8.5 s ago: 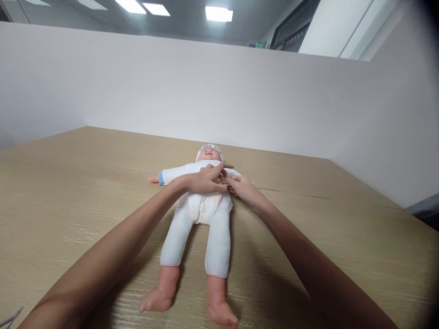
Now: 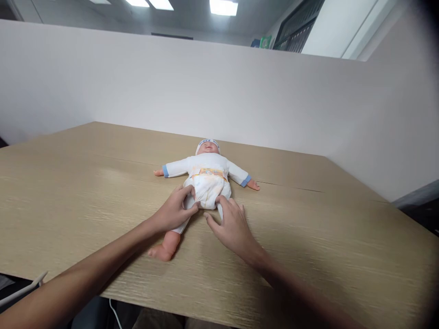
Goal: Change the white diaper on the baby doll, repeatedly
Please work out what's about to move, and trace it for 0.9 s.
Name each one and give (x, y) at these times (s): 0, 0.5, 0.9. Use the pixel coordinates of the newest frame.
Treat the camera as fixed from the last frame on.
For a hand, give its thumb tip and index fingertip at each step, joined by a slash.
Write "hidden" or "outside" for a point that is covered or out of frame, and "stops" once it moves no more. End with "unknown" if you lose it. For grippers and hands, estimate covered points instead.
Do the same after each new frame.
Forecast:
right hand: (209, 213)/(213, 207) (216, 205)/(224, 201) (214, 207)/(216, 206)

